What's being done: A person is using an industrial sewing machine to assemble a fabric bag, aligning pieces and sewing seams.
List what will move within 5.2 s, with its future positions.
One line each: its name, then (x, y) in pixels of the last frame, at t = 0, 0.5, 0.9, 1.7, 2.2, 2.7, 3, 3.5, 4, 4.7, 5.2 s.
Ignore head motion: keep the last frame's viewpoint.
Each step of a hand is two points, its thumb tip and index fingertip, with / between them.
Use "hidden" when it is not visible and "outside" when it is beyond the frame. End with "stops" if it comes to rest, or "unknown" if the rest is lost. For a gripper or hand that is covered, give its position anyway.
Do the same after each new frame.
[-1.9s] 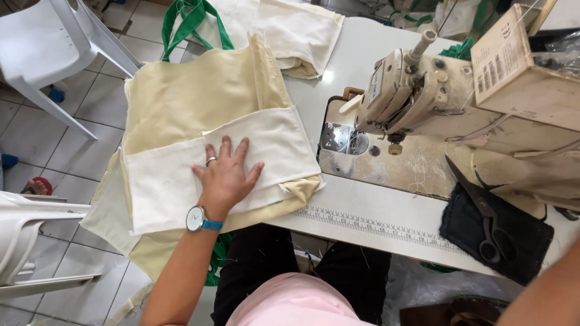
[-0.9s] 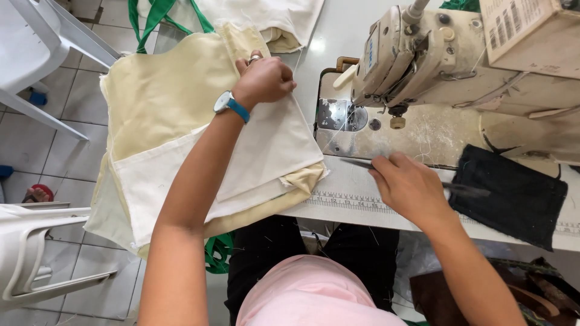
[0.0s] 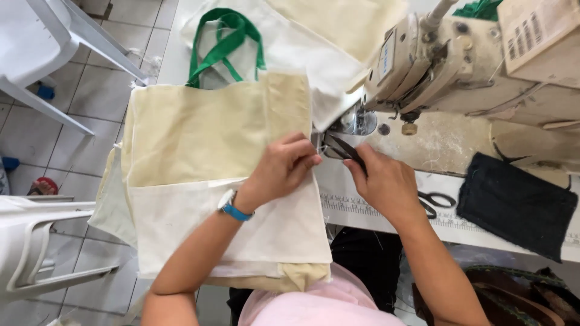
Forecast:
large black scissors: (388, 179) (377, 175) (381, 183) (382, 187) (416, 195) (397, 191) (380, 189) (485, 200) (499, 195) (505, 190) (505, 190)
cream and white tote bag with green handles: (227, 179) (221, 188) (220, 189) (225, 192) (227, 190) (226, 192) (224, 191) (222, 191) (222, 191) (222, 191) (259, 238)
cream and white fabric bag: (304, 41) (305, 49) (305, 49) (305, 49) (305, 49) (305, 49) (305, 49) (306, 50) (280, 43) (168, 93) (67, 122)
left hand: (319, 157)/(311, 162) (311, 168)/(302, 175) (311, 167)/(298, 174) (322, 159)/(307, 165) (313, 174)/(319, 172) (305, 163)/(311, 161) (306, 143)/(304, 146) (320, 141)/(331, 122) (268, 65)/(263, 59) (129, 141)/(145, 119) outside
right hand: (348, 163)/(359, 159) (339, 152)/(348, 151) (339, 173)/(349, 169) (342, 171)/(347, 179) (372, 184)/(374, 176) (351, 181)/(362, 182) (336, 185)/(342, 185) (439, 174)/(441, 171) (465, 170)/(472, 157) (353, 229)/(358, 216) (370, 243)/(363, 226)

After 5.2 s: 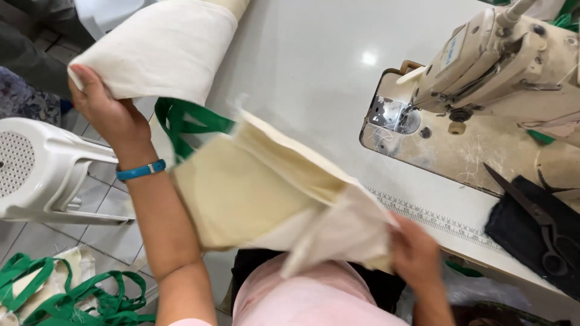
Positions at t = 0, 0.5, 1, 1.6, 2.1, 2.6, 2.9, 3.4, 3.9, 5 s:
cream and white tote bag with green handles: (290, 199) (357, 210) (364, 209) (360, 192) (365, 194) (370, 196) (378, 198) (370, 195) (374, 191) (361, 202)
cream and white fabric bag: (163, 47) (150, 7) (95, 149) (189, 181) stops
left hand: (76, 70)/(88, 54) outside/(62, 12) (97, 117)/(96, 108) (200, 169)/(198, 165) unknown
right hand: (390, 236)/(386, 218) (449, 259)/(437, 242) (451, 250)/(440, 245) (454, 220)/(449, 222) (453, 217)/(448, 222) (454, 220)/(452, 219) (449, 238)/(445, 234) (444, 230)/(441, 227) (444, 225)/(439, 222) (439, 229)/(437, 227)

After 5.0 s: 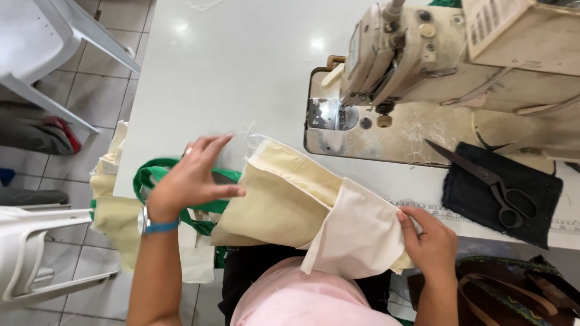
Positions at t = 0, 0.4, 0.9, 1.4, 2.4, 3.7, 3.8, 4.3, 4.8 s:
large black scissors: (489, 178) (489, 178) (484, 175) (493, 200) (497, 174) (485, 170) stops
cream and white tote bag with green handles: (315, 216) (295, 212) (340, 232) (353, 253) (345, 268) (324, 277) (327, 277) (302, 266) (149, 127)
left hand: (243, 195)/(230, 134) (231, 197)/(221, 203) (268, 229)/(279, 209) (325, 232)/(336, 222) (315, 255)/(328, 256) (307, 274)/(315, 271) (314, 273)/(322, 271) (223, 274)/(236, 257) (153, 28)/(118, 11)
right hand: (401, 215)/(400, 211) (384, 198)/(386, 194) (461, 180)/(476, 157) (442, 192)/(446, 189) (475, 159)/(439, 145) (266, 166)/(256, 143) (244, 157)/(240, 127) (331, 186)/(331, 187) (419, 163)/(414, 157)

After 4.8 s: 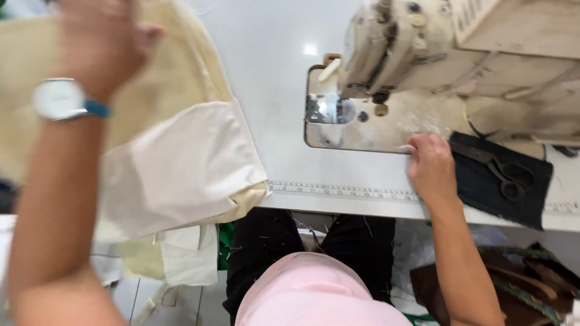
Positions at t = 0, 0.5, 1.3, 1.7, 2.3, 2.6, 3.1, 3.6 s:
cream and white tote bag with green handles: (154, 127) (159, 134) (185, 147) (181, 146) (181, 146) (187, 145) (172, 147) (178, 152)
left hand: (157, 30)/(124, 15) (179, 95)/(178, 76) (265, 160)/(269, 146) (262, 160)/(266, 148) (262, 158)/(265, 149) (265, 159)/(266, 153) (250, 151)/(256, 148) (204, 190)/(179, 193)
right hand: (416, 152)/(411, 146) (422, 261)/(416, 247) (280, 148)/(282, 133) (309, 127)/(305, 132) (286, 147)/(286, 152) (284, 153)/(282, 157) (369, 207)/(357, 207) (323, 227)/(317, 226)

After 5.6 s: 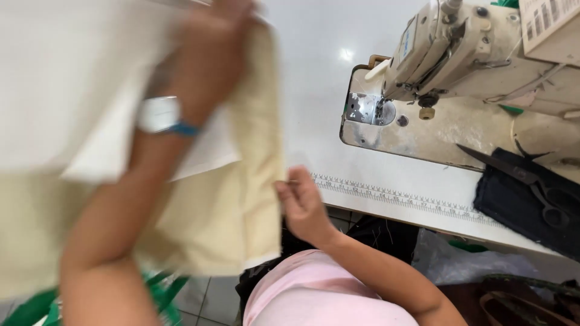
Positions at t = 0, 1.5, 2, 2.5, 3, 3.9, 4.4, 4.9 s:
cream and white tote bag with green handles: (136, 154) (248, 132) (244, 129) (241, 130) (242, 132) (249, 141) (245, 140) (244, 129)
left hand: (222, 55)/(234, 37) (335, 192)/(321, 179) (311, 162)/(309, 160) (311, 165)/(309, 163) (228, 141)/(198, 134) (370, 210)/(363, 192) (379, 188)/(382, 189) (301, 151)/(307, 144)
right hand: (280, 186)/(282, 186) (327, 203)/(330, 153) (333, 174)/(333, 154) (350, 146)/(343, 146) (363, 148)/(360, 143) (411, 143)/(415, 126) (396, 149)/(397, 140) (378, 141)/(377, 134)

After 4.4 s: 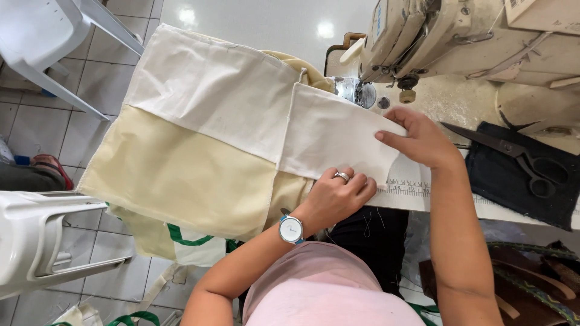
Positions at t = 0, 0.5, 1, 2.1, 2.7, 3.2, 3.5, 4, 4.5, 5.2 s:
cream and white tote bag with green handles: (217, 143) (210, 137) (201, 140) (207, 142) (209, 140) (217, 149) (215, 150) (210, 156) (206, 157) (196, 126)
left hand: (364, 182)/(368, 183) (276, 155)/(281, 148) (253, 159)/(257, 158) (277, 163)/(280, 160) (274, 165)/(281, 162) (342, 237)/(327, 248) (344, 237)/(331, 249) (336, 223)/(334, 222) (340, 238)/(338, 235) (277, 122)/(277, 111)
right hand: (380, 136)/(381, 126) (359, 134)/(358, 126) (356, 119)/(352, 119) (380, 147)/(379, 156) (379, 131)/(372, 129) (375, 167)/(368, 164) (370, 174)/(367, 168) (354, 189)/(347, 189) (364, 177)/(357, 159) (343, 137)/(343, 126)

